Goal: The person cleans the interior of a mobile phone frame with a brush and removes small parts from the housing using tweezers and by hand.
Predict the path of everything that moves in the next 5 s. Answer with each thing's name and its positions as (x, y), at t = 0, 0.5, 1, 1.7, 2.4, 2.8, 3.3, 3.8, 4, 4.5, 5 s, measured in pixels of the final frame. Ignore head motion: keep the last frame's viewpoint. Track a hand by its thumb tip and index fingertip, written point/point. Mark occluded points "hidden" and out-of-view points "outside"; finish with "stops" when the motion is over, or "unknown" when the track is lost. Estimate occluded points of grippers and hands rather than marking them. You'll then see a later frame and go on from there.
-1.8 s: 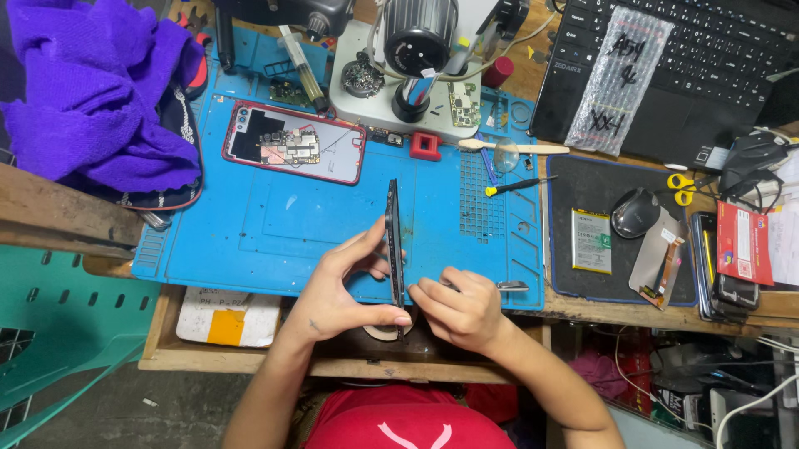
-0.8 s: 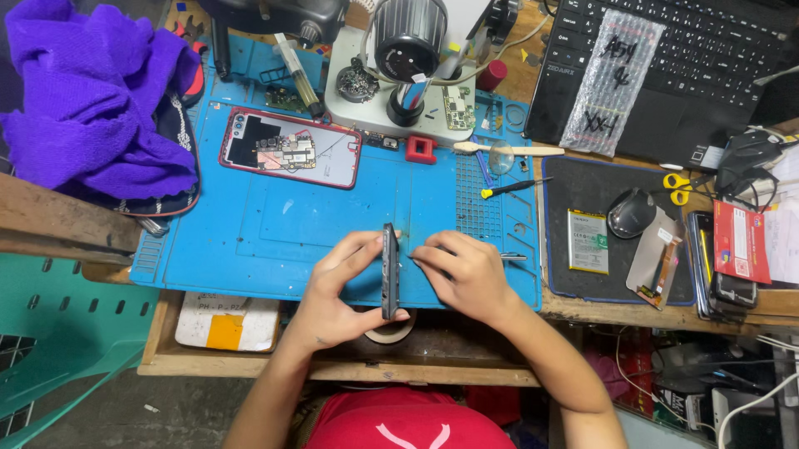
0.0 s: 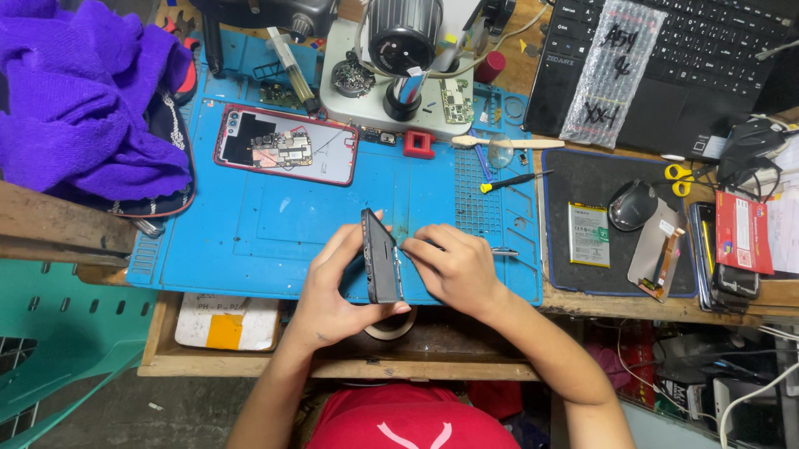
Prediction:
black phone frame: (380, 258) (382, 259) (387, 260) (385, 263) (386, 274) (383, 281) (374, 285) (374, 300) (376, 303) stops
slim silver metal tool: (499, 252) (501, 255) (501, 253) (501, 253) (506, 266) (507, 269) (506, 264) (507, 282) stops
left hand: (409, 309)/(383, 220) (408, 307)/(384, 219) (410, 309)/(383, 219) (411, 310)/(384, 226) (413, 315)/(387, 230) (412, 315)/(387, 238) (407, 313)/(376, 236) (406, 320)/(377, 247) (403, 323)/(379, 251) (403, 325)/(382, 258) (402, 324)/(383, 257)
right hand: (410, 252)/(405, 243) (409, 254)/(406, 245) (413, 263)/(405, 253) (411, 256)/(408, 248) (418, 281)/(412, 272) (418, 282)/(413, 275) (416, 268)/(414, 262) (414, 287)/(410, 278) (415, 294)/(410, 283) (414, 284)/(412, 277) (413, 283)/(410, 275)

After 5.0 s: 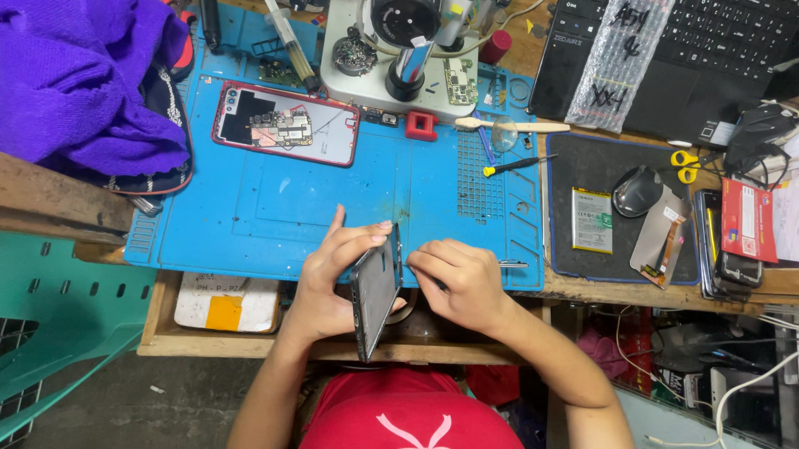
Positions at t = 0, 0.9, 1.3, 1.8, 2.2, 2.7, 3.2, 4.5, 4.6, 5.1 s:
black phone frame: (376, 291) (377, 290) (377, 291) (378, 291) (380, 293) (381, 291) (381, 291) (369, 274) (369, 274) (379, 278)
slim silver metal tool: (507, 264) (509, 265) (508, 265) (509, 264) (509, 269) (507, 273) (506, 275) (554, 270) (556, 274) (579, 308)
left hand: (401, 307)/(381, 239) (400, 308)/(383, 240) (403, 308)/(384, 240) (401, 308)/(385, 240) (403, 309)/(386, 241) (404, 310)/(387, 241) (404, 311)/(387, 241) (403, 279)/(366, 239) (402, 278)/(370, 239) (410, 301)/(383, 241)
right hand: (412, 266)/(409, 258) (415, 270)/(413, 263) (415, 269)/(410, 261) (419, 272)/(411, 262) (423, 283)/(413, 272) (422, 274)/(414, 265) (425, 277)/(413, 264) (467, 261)/(455, 244) (474, 268)/(459, 246) (485, 295)/(480, 286)

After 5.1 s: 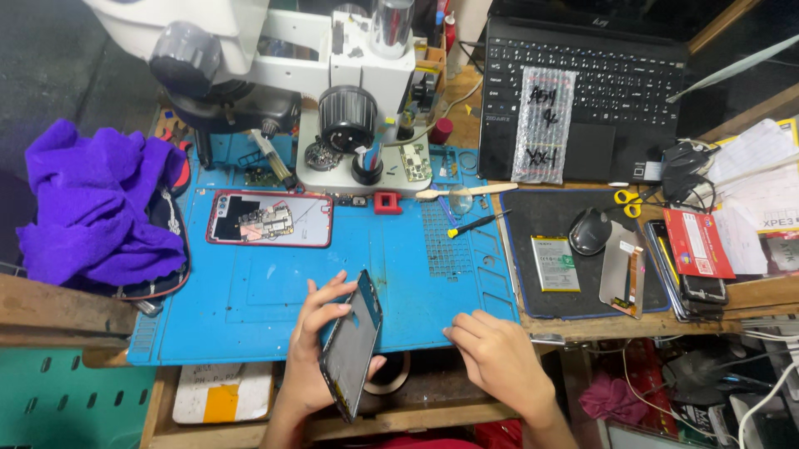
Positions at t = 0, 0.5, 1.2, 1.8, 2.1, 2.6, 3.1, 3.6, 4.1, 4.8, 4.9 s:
black phone frame: (351, 343) (373, 336) (378, 299) (369, 288) (361, 276) (359, 274) (360, 278) (363, 282) (361, 279) stops
slim silver metal tool: (541, 342) (513, 296) (478, 237) (465, 228) (467, 228) (462, 228) (463, 233) (464, 239) stops
left hand: (384, 361)/(348, 308) (387, 358)/(371, 294) (392, 311)/(371, 269) (385, 304)/(366, 254) (381, 300)/(356, 235) (380, 300)/(354, 234) (378, 302)/(355, 237) (381, 305)/(359, 244) (379, 301)/(355, 239) stops
right hand: (456, 344)/(450, 336) (462, 315)/(452, 306) (402, 255)/(402, 249) (397, 259)/(389, 251) (394, 256)/(388, 248) (393, 258)/(385, 250) (394, 267)/(384, 255) (392, 265)/(386, 257) (393, 262)/(388, 254) (394, 269)/(384, 257) (395, 270)/(384, 258)

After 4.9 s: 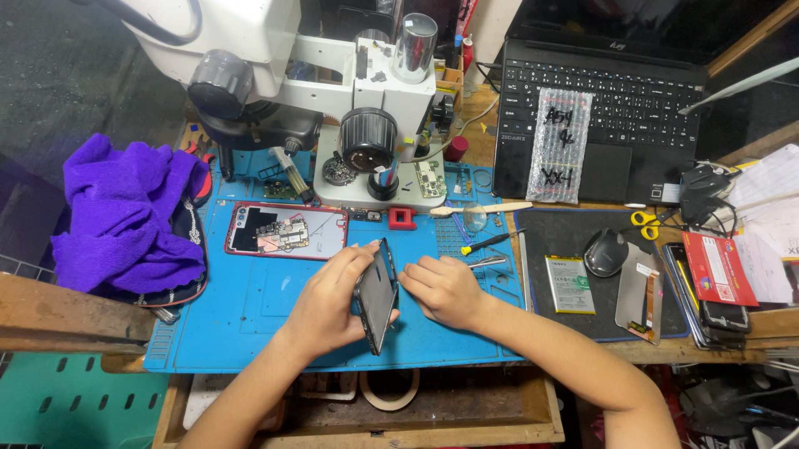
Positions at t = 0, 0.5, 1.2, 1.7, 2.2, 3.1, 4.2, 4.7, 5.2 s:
black phone frame: (377, 294) (375, 293) (390, 311) stops
slim silver metal tool: (482, 262) (482, 265) (489, 267) (489, 262) (491, 267) (490, 267) (490, 272) (489, 284) (492, 284)
left hand: (395, 316)/(372, 255) (395, 316)/(370, 255) (392, 313)/(388, 285) (399, 326)/(384, 298) (398, 320)/(380, 288) (400, 321)/(383, 297) (396, 317)/(381, 297) stops
right hand: (411, 289)/(401, 277) (410, 288)/(402, 276) (413, 276)/(412, 272) (415, 275)/(416, 271) (414, 278)/(410, 271) (412, 277)/(413, 273) (412, 278)/(414, 275) (408, 294)/(409, 292) (410, 292)/(410, 289)

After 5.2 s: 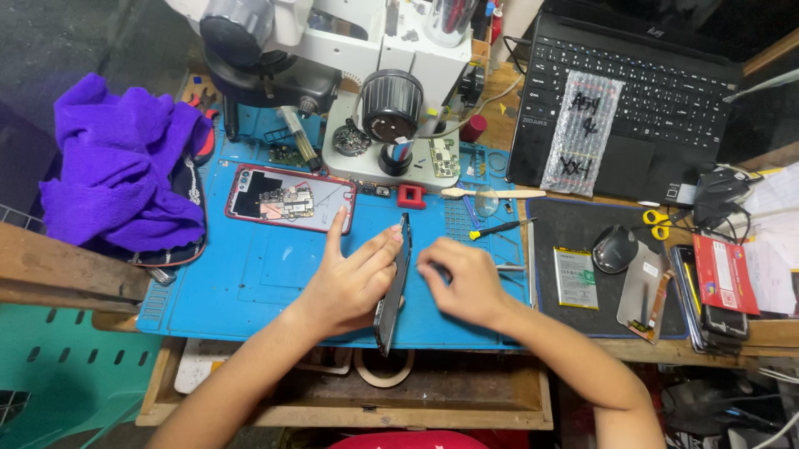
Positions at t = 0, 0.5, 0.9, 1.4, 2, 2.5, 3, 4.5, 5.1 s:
slim silver metal tool: (506, 268) (503, 256) (503, 257) (503, 256) (503, 258) (502, 284) (503, 286) (502, 280) (493, 324)
right hand: (419, 269)/(419, 265) (421, 254)/(423, 251) (421, 254)/(423, 251) (422, 249)/(424, 247) (422, 251)/(423, 247) (418, 280)/(417, 276) (419, 290)/(419, 286) (418, 278)/(419, 276) (406, 346)/(406, 341)

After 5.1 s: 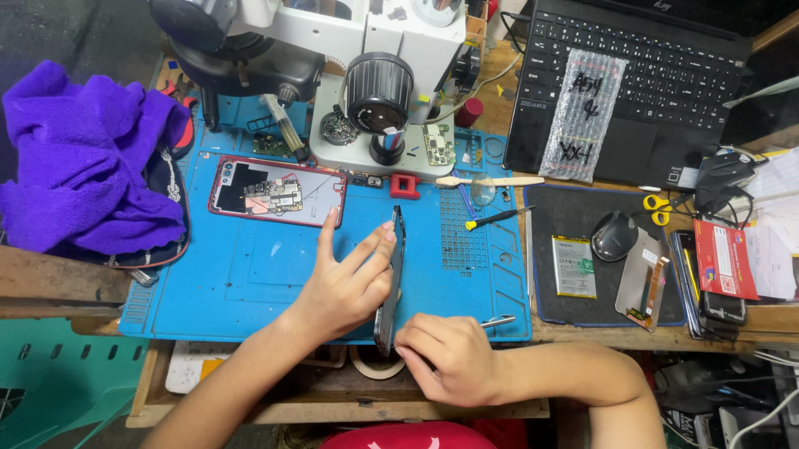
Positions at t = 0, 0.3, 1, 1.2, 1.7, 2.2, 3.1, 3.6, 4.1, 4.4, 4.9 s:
black phone frame: (391, 281) (383, 254) (402, 292) (422, 267) (414, 281) (385, 260) (376, 252) stops
slim silver metal tool: (492, 323) (511, 269) hidden hidden hidden (510, 250) (487, 254) stops
left hand: (387, 275)/(375, 279) (376, 260)/(370, 256) (390, 286)/(386, 289) (375, 271)/(377, 260) (387, 335)/(402, 267) (387, 320)/(389, 222) (388, 306)/(380, 228) stops
right hand: (402, 347)/(402, 342) (427, 272)/(427, 269) (431, 262)/(427, 264) (449, 239)/(447, 235) (447, 258)/(447, 253) (427, 257)/(429, 250) (406, 275)/(402, 268) stops

